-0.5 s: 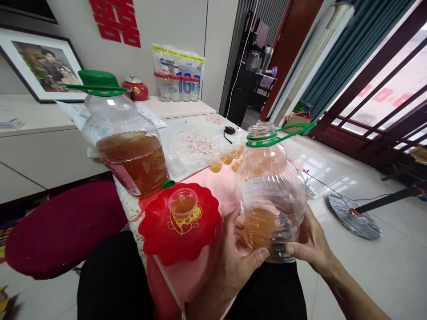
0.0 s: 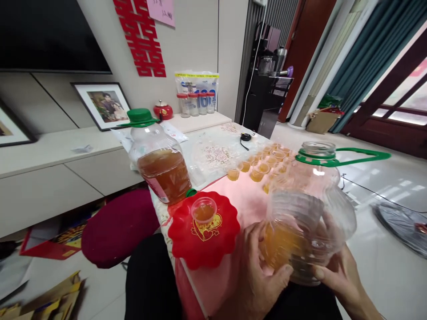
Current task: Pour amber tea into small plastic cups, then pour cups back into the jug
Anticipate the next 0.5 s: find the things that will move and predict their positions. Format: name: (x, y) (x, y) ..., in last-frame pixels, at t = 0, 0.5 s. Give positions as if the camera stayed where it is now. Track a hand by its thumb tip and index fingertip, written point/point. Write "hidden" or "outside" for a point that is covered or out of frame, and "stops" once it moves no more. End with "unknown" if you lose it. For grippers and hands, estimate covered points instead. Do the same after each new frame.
uncapped clear plastic jug with green handle: (309, 218) (320, 224)
left hand: (289, 272)/(265, 225) (232, 237)/(225, 212)
right hand: (310, 258)/(323, 210) (309, 267)/(327, 219)

